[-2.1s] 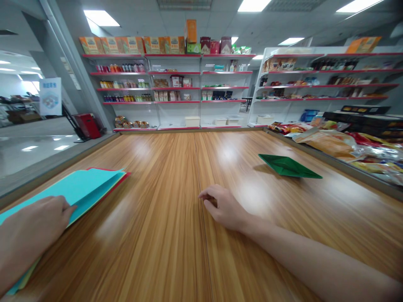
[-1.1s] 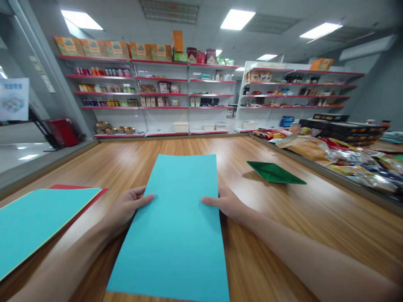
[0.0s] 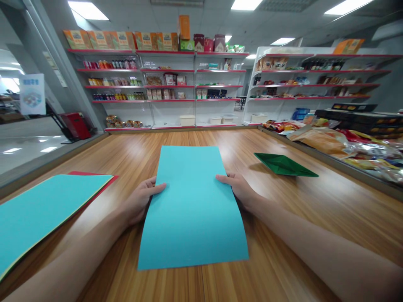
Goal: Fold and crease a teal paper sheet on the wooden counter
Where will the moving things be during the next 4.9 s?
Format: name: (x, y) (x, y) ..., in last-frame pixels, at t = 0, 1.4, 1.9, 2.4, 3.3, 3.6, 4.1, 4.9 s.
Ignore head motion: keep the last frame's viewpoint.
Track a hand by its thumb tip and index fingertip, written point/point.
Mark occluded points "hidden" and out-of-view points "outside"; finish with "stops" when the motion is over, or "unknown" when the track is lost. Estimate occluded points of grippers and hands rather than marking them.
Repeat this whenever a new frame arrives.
teal paper sheet: (192, 197) (223, 207) (206, 207) (204, 204) (186, 206) (194, 206) (196, 208) (201, 204)
left hand: (169, 187)/(173, 181) (172, 189)/(169, 175) (176, 207)/(187, 192) (181, 216)/(192, 197) (173, 206)/(185, 195) (171, 215)/(185, 198) (174, 217)/(179, 187) (180, 210)/(184, 196)

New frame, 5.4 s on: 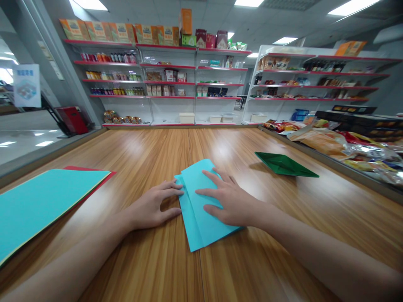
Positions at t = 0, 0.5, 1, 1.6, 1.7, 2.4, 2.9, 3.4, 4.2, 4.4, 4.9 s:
teal paper sheet: (205, 204) (206, 206) (210, 208) (209, 208) (208, 208) (208, 208) (211, 208) (211, 207) (211, 210) stops
left hand: (180, 211)/(185, 194) (180, 215)/(181, 207) (181, 213)/(188, 210) (184, 212)/(187, 207) (185, 212)/(187, 205) (185, 211)/(194, 197) (185, 212)/(193, 199) (185, 212)/(190, 193) (181, 206)/(184, 209) stops
right hand: (206, 209)/(197, 195) (209, 210)/(199, 195) (207, 212)/(199, 195) (202, 215)/(196, 197) (203, 216)/(196, 197) (201, 217)/(194, 196) (209, 218)/(199, 198) (208, 222)/(197, 199) (211, 225)/(196, 203) (209, 224)/(195, 203) (202, 224)/(194, 203)

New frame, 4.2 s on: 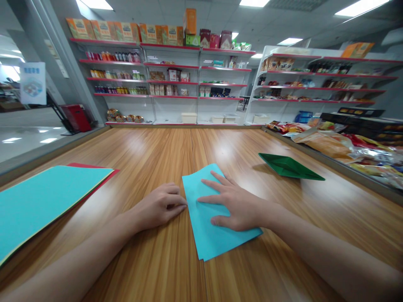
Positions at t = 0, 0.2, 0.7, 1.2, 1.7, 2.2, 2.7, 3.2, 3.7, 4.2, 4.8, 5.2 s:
left hand: (184, 206)/(187, 209) (184, 206)/(187, 209) (184, 206)/(185, 208) (182, 213)/(181, 216) (181, 217)/(183, 221) stops
right hand: (214, 226)/(199, 204) (212, 225)/(198, 203) (205, 225)/(197, 203) (205, 226)/(197, 203) unknown

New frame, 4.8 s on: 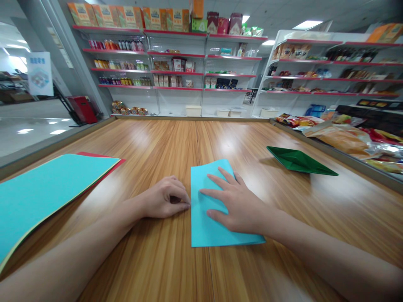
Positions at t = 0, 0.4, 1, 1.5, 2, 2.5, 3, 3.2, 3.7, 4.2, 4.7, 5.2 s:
left hand: (188, 206)/(190, 210) (189, 207)/(189, 210) (189, 206)/(189, 210) (189, 206)/(189, 210) (189, 205)/(191, 209) (188, 207)/(190, 210) (189, 206)/(190, 209) (189, 206)/(191, 209) (188, 205)/(190, 209) (207, 234)/(198, 207) (207, 234)/(196, 211) (203, 231)/(197, 211)

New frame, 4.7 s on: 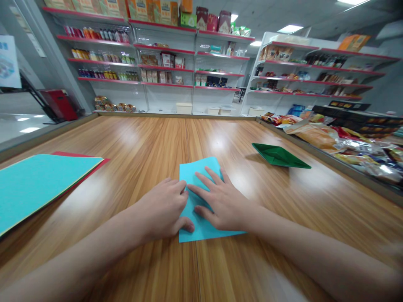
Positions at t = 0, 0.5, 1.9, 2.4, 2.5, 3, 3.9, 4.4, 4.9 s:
teal paper sheet: (207, 199) (206, 199) (210, 196) (202, 197) (203, 202) (201, 206) (199, 209) (199, 209) (195, 196)
left hand: (194, 229)/(185, 207) (191, 225)/(185, 207) (196, 221)/(189, 199) (185, 185)/(183, 194) (187, 189)/(183, 199) (185, 190)/(176, 202) (184, 182)/(179, 197) (186, 182)/(184, 193) (181, 175)/(181, 182)
right hand: (196, 211)/(190, 187) (196, 210)/(191, 185) (215, 170)/(211, 169) (216, 164)/(210, 169) (219, 161)/(213, 169) (227, 156)/(226, 174) (218, 166)/(214, 173) (218, 167)/(213, 171) (215, 167)/(214, 182)

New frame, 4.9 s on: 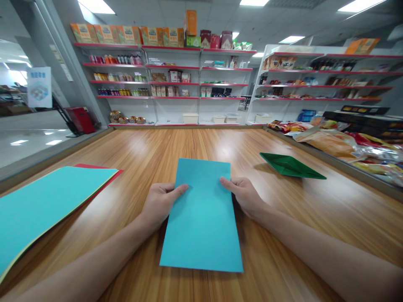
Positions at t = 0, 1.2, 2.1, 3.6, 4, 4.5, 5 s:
teal paper sheet: (203, 209) (191, 195) (182, 185) (196, 215) (196, 219) (196, 215) (195, 208)
left hand: (189, 187)/(189, 194) (176, 177)/(175, 179) (165, 173)/(167, 173) (185, 188)/(183, 198) (186, 190)/(184, 200) (184, 187)/(182, 196) (184, 185)/(182, 192)
right hand: (222, 180)/(222, 194) (215, 194)/(234, 205) (213, 205)/(224, 234) (227, 178)/(235, 199) (230, 174)/(237, 196) (226, 180)/(230, 203) (220, 189)/(223, 208)

